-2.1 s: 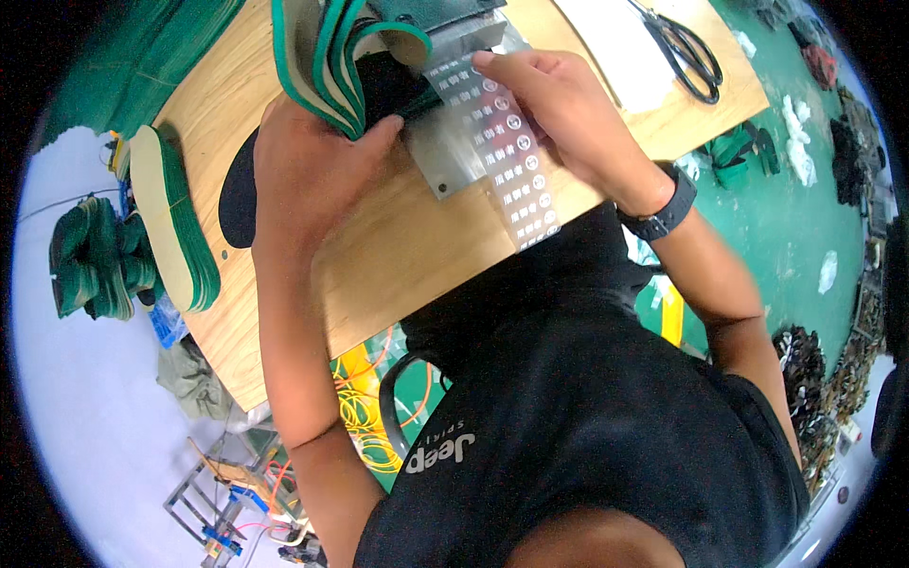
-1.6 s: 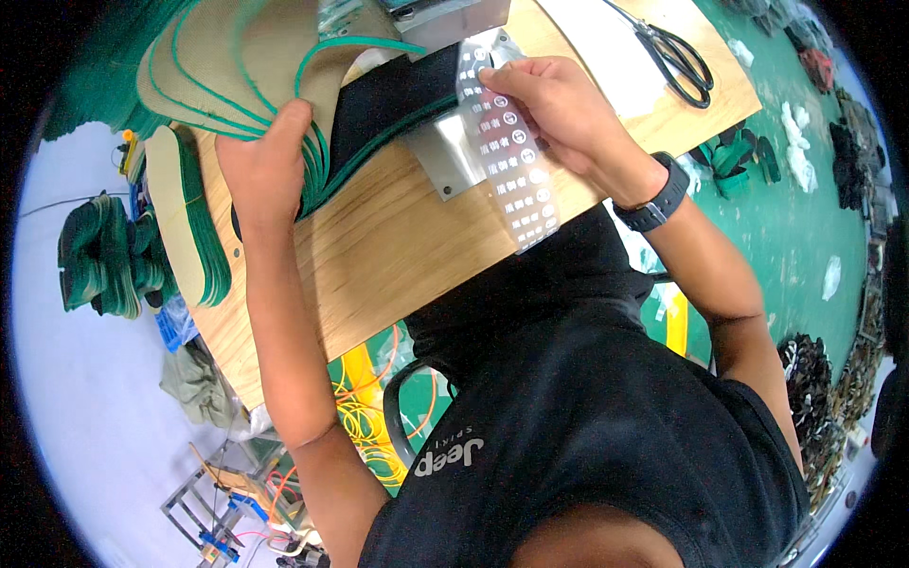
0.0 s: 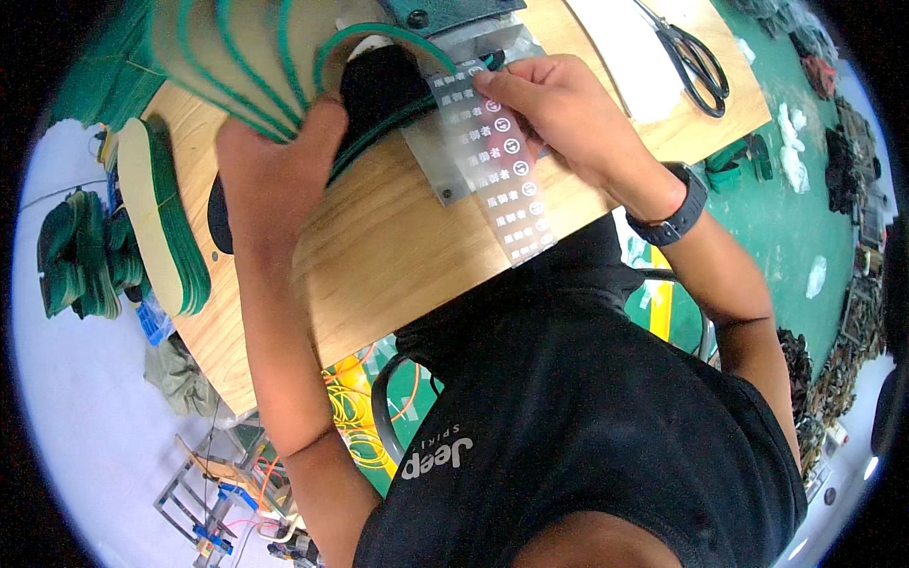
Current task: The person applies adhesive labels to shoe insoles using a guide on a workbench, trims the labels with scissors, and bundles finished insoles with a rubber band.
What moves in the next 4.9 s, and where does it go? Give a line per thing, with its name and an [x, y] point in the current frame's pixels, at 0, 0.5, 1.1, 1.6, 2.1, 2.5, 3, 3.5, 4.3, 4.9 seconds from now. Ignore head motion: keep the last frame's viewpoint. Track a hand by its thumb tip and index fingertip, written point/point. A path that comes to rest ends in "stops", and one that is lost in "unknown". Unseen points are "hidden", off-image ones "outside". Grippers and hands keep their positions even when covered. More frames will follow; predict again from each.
black and green insole stack: [334, 99] [343, 94] [303, 131] [311, 114] [359, 96] [326, 90] [305, 132] [313, 127] [352, 94] [296, 131]
clear printed label strip: [500, 163] [516, 155] [502, 149] [502, 147] [507, 152] [534, 142] [502, 155] [505, 166] [542, 153] [502, 156]
left hand: [336, 99]/[316, 94] [373, 119]/[341, 103] [272, 93]/[267, 90] [290, 104]/[273, 102] [401, 126]/[352, 56] [330, 106]/[312, 91] [285, 101]/[268, 88] [281, 107]/[252, 94] [343, 122]/[297, 58] [271, 106]/[255, 97]
right hand: [479, 77]/[490, 119] [507, 69]/[505, 97] [476, 73]/[482, 104] [477, 78]/[489, 110] [490, 72]/[497, 112] [530, 59]/[525, 83] [483, 77]/[489, 105] [483, 82]/[494, 117] [547, 59]/[541, 89] [485, 77]/[502, 109]

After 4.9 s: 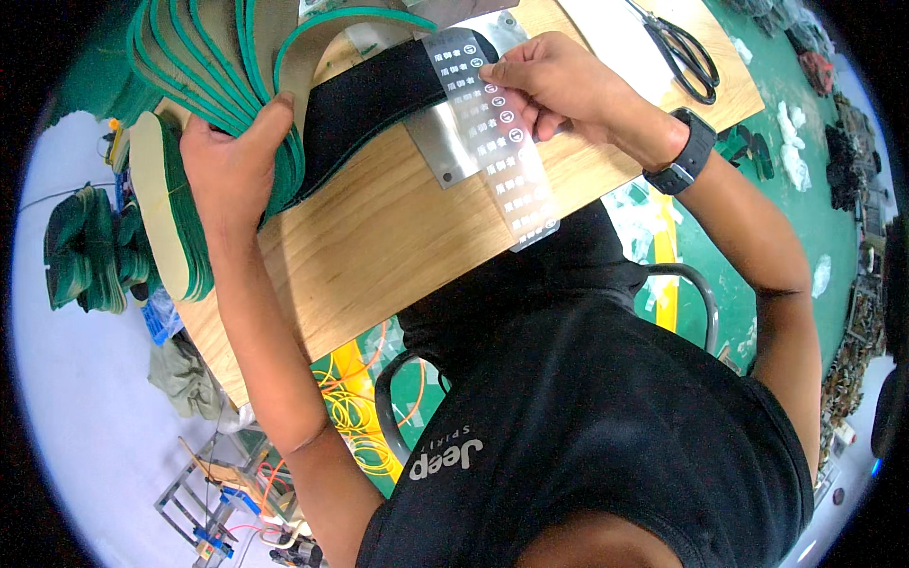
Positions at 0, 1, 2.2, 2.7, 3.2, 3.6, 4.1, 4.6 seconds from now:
black and green insole stack: [305, 121] [356, 90] [296, 126] [300, 124] [312, 106] [313, 104] [329, 105] [330, 131]
clear printed label strip: [500, 145] [499, 156] [500, 145] [501, 151] [504, 158] [501, 152] [553, 125] [580, 69]
left hand: [282, 95]/[267, 88] [363, 135]/[341, 69] [270, 103]/[248, 91] [277, 103]/[257, 96] [279, 116]/[249, 98] [293, 109]/[265, 90] [326, 134]/[284, 104] [296, 188]/[261, 137]
right hand: [482, 70]/[499, 101] [481, 77]/[496, 107] [481, 71]/[498, 99] [481, 69]/[498, 98] [481, 76]/[496, 104] [481, 68]/[501, 105] [531, 21]/[531, 34] outside

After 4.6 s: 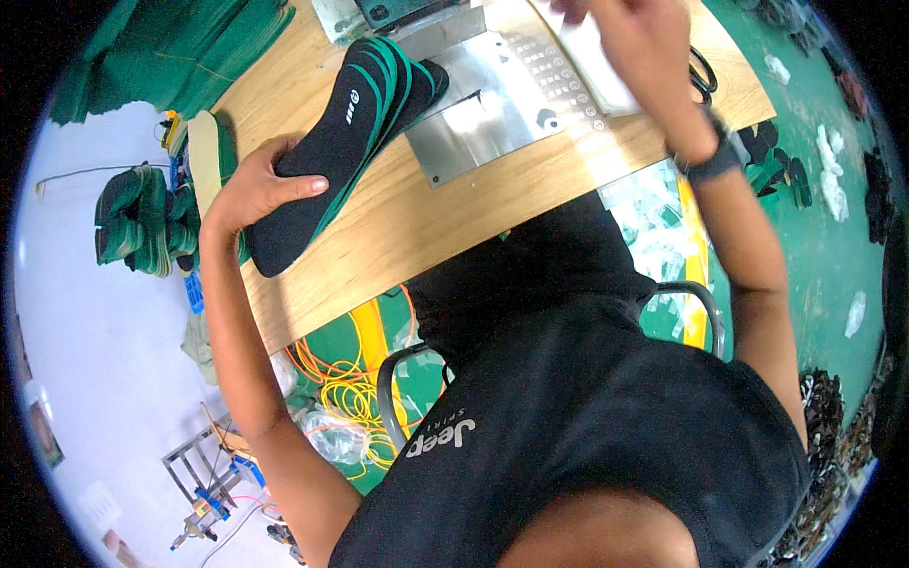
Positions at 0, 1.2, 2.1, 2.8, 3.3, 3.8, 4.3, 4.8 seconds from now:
black and green insole stack: [345, 142] [381, 207] [673, 6] [681, 15] stops
black and green insole stack: [210, 163] [211, 181] [221, 221] [278, 249] [346, 197] [340, 290] [378, 191] [388, 187]
clear printed label strip: [557, 82] hidden [598, 155] stops
yellow rubber band: hidden [226, 178] [221, 218] [302, 262] [367, 352] [746, 224] [391, 138] [519, 98]
left hand: [322, 185]/[299, 143] [237, 225]/[212, 203] [203, 247]/[189, 245] [252, 259]/[272, 196] [283, 259]/[294, 198] [255, 464]/[220, 314] [316, 297]/[181, 226] [341, 242]/[287, 186]
right hand: outside [436, 225]/[421, 153] [687, 31]/outside [310, 285]/[279, 256] [448, 419]/[427, 389] [828, 261]/[725, 58] [404, 218]/[360, 166] [483, 173]/[442, 102]

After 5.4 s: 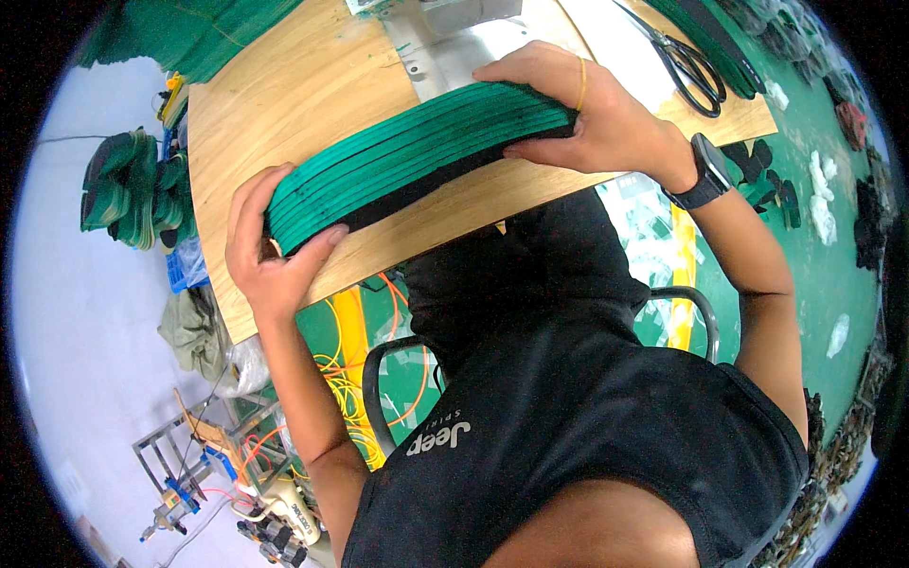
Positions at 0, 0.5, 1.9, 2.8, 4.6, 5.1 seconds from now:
black and green insole stack: [419, 153] [415, 145] [398, 92] [397, 78] [408, 75] [408, 75]
clear printed label strip: [622, 146] [622, 146] [622, 146] [622, 146] [513, 147] [507, 173]
black scissors: [682, 64] [682, 64] [682, 64] [682, 64] [639, 202] [606, 227]
yellow rubber band: [582, 82] [591, 59] [559, 34] [559, 33] hidden [653, 237]
left hand: [339, 227]/[290, 165] [304, 171]/[275, 130] [331, 172]/[271, 96] [323, 143]/[268, 75] [495, 128]/[506, 126] [489, 124]/[498, 128]
right hand: [522, 145]/[485, 72] [525, 107]/[513, 67] [516, 73]/[512, 30] [510, 65]/[514, 23] [655, 225]/[636, 176] [624, 284]/[584, 215]

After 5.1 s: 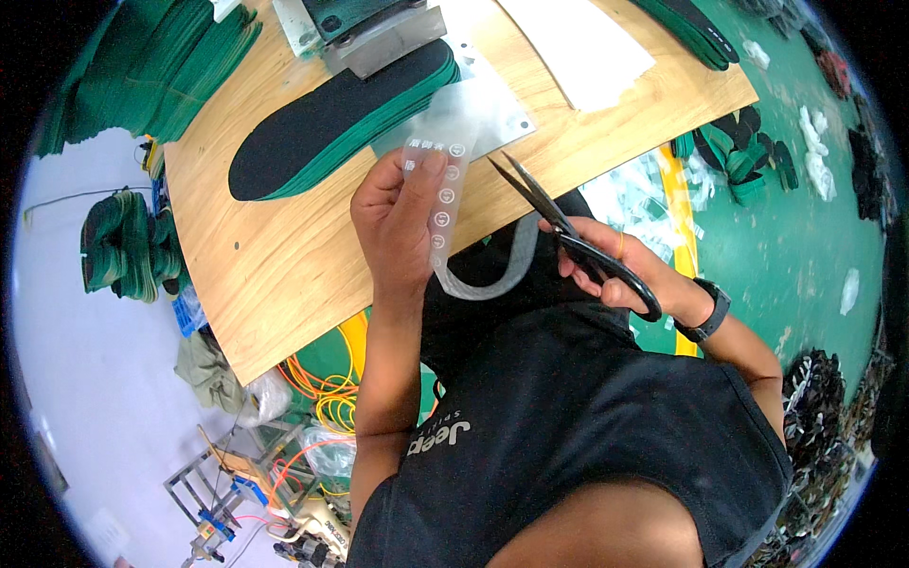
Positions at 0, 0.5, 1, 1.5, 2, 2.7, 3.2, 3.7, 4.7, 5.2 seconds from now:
black and green insole stack: [344, 124] [344, 124] [344, 124] [344, 124] [344, 124] [346, 114] [346, 120] [348, 112] [343, 127] [349, 106]
clear printed label strip: [446, 213] [461, 240] [458, 280] [599, 266] [473, 198] [478, 149] [477, 150] [477, 147] [483, 151] [484, 155]
black scissors: [572, 239] [554, 228] [589, 255] [631, 34] stops
yellow rubber band: [622, 244] [611, 226] [650, 247] [672, 26] [559, 165] hidden hidden hidden hidden hidden
left hand: [428, 159]/[440, 160] [466, 178]/[472, 189] [453, 219]/[460, 223] [595, 252]/[604, 238] [407, 170]/[426, 138] [351, 137]/[329, 80] [351, 139]/[330, 81] [343, 126]/[323, 96] [295, 131]/[291, 130] [357, 132]/[326, 77]
right hand: [591, 300]/[549, 228] [579, 291]/[533, 215] [604, 312]/[576, 249] [628, 38]/[638, 3] [476, 191]/[487, 202] [426, 83]/[423, 100] [430, 77]/[428, 97] [443, 74]/[440, 100] [438, 71]/[441, 95] [451, 70]/[449, 97]

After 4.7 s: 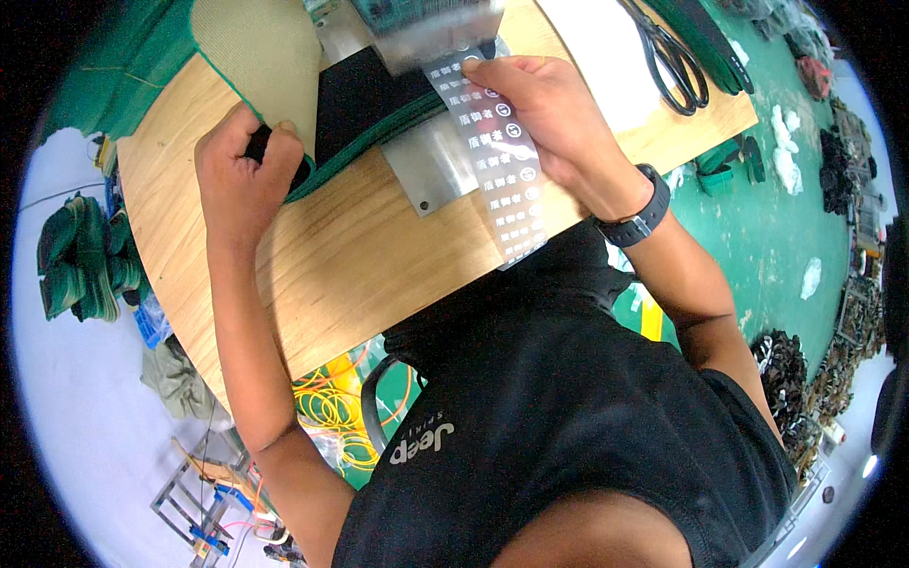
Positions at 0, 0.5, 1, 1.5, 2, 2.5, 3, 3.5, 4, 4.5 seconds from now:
black and green insole stack: [341, 121] [350, 95] [320, 118] [327, 115] [339, 93] [317, 118] [318, 118] [328, 116] [343, 95] [311, 120]
clear printed label strip: [500, 156] [500, 163] [505, 152] [506, 157] [510, 157] [499, 147] [502, 153] [503, 163] [549, 150] [494, 155]
left hand: [284, 125]/[277, 123] [362, 128]/[326, 59] [257, 104]/[261, 96] [278, 106]/[279, 110] [368, 127]/[316, 103] [257, 104]/[265, 98] [261, 104]/[267, 107] [292, 111]/[285, 116] [329, 121]/[305, 116] [256, 110]/[258, 101]
right hand: [470, 67]/[469, 94] [487, 68]/[479, 98] [487, 63]/[480, 82] [471, 67]/[473, 91] [488, 68]/[484, 94] [476, 64]/[470, 84] [472, 72]/[470, 91] [473, 73]/[468, 101] [550, 61]/[530, 77] [466, 77]/[468, 97]

